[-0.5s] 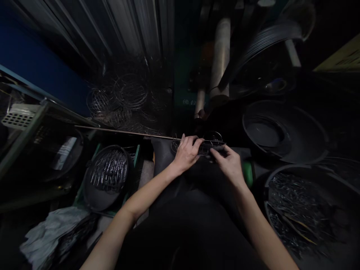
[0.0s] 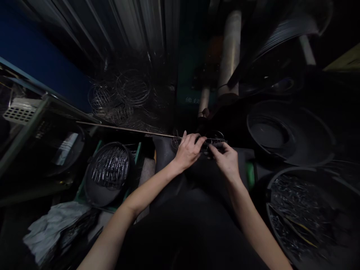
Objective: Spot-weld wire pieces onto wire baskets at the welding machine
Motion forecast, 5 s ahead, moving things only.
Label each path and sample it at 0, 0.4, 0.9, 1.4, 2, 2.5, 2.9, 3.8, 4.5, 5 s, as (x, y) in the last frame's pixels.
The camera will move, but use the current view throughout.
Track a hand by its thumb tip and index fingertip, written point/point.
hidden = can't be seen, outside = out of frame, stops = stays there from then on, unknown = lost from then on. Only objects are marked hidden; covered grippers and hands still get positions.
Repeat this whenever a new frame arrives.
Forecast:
round wire basket: (201, 146) (202, 140) (204, 132) (204, 130) (204, 126) (205, 123) (206, 128) (206, 154) (214, 148) (214, 149)
small bent wire piece: (208, 149) (209, 143) (210, 136) (211, 133) (211, 128) (211, 127) hidden hidden hidden hidden
left hand: (199, 150)/(205, 137) (197, 147)/(202, 133) (198, 139)/(203, 125) (198, 137)/(203, 123) (199, 133)/(204, 119) (200, 127)/(203, 124) (200, 136)/(203, 125) (191, 157)/(192, 140) (206, 149)/(210, 133) (207, 151)/(205, 137)
right hand: (209, 146)/(211, 147) (207, 143)/(208, 143) (206, 136)/(209, 135) (207, 133)/(209, 132) (208, 130)/(210, 128) (208, 129)/(210, 128) (254, 164)/(258, 160) (275, 198)/(285, 205) (274, 191)/(279, 190) unknown

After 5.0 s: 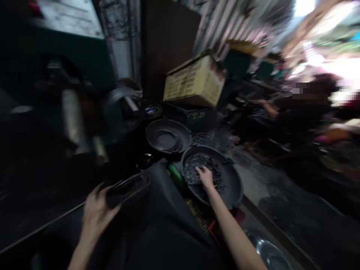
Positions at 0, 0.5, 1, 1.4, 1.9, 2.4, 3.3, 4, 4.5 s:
round wire basket: (125, 191) (122, 192) (119, 189) (114, 185) (110, 180) (108, 176) (111, 179) (101, 246) (100, 248)
small bent wire piece: hidden (146, 199) (121, 191) (116, 187) (113, 182) (111, 179) hidden hidden hidden
left hand: (118, 199)/(112, 187) (120, 205)/(111, 190) (117, 201)/(107, 187) (111, 194)/(99, 187) (109, 190)/(94, 183) (107, 186)/(92, 180) (108, 189)/(98, 186) outside outside

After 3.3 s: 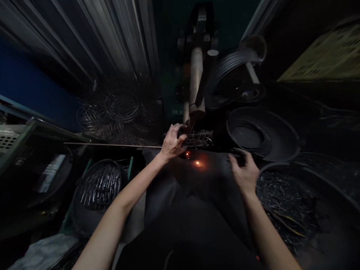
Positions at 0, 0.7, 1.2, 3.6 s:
round wire basket: (192, 140) (166, 178) (166, 178) (228, 136)
left hand: (184, 146)/(185, 139) (140, 195)/(144, 195) (138, 186)/(132, 176) (174, 121)/(180, 121)
right hand: (228, 157)/(233, 151) (190, 164)/(189, 163) (185, 166)/(186, 165) (262, 134)/(272, 126)

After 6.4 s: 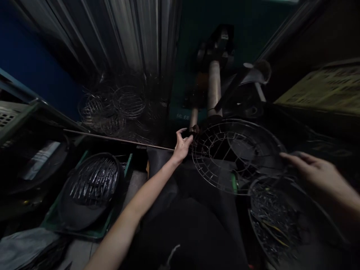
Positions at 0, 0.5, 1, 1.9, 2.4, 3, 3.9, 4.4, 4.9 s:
round wire basket: (237, 156) (203, 175) (174, 133) (188, 128) (192, 132) (193, 131) (198, 130) (188, 129) (189, 128)
left hand: (192, 137)/(186, 131) (175, 153)/(165, 146) (154, 101)/(141, 88) (157, 100)/(152, 92) (170, 108)/(152, 105) (199, 96)/(179, 92) (171, 122)/(154, 115) (164, 123)/(149, 116) (173, 123)/(151, 114)

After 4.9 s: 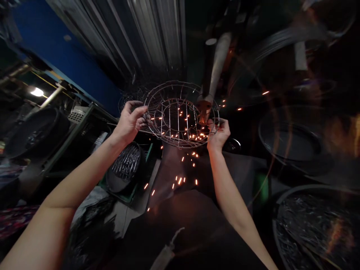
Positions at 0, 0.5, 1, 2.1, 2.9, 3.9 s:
round wire basket: (181, 115) (183, 120) (181, 120) (181, 119) (153, 121) (142, 178)
left hand: (149, 109)/(140, 105) (150, 120)/(143, 116) (146, 120)/(140, 117) (146, 118)/(141, 115) (128, 119)/(134, 121) (112, 181)/(104, 174)
right hand: (211, 121)/(213, 121) (218, 124)/(219, 119) (212, 121)/(213, 120) (211, 122)/(213, 121) (135, 125)/(144, 121) (161, 153)/(177, 152)

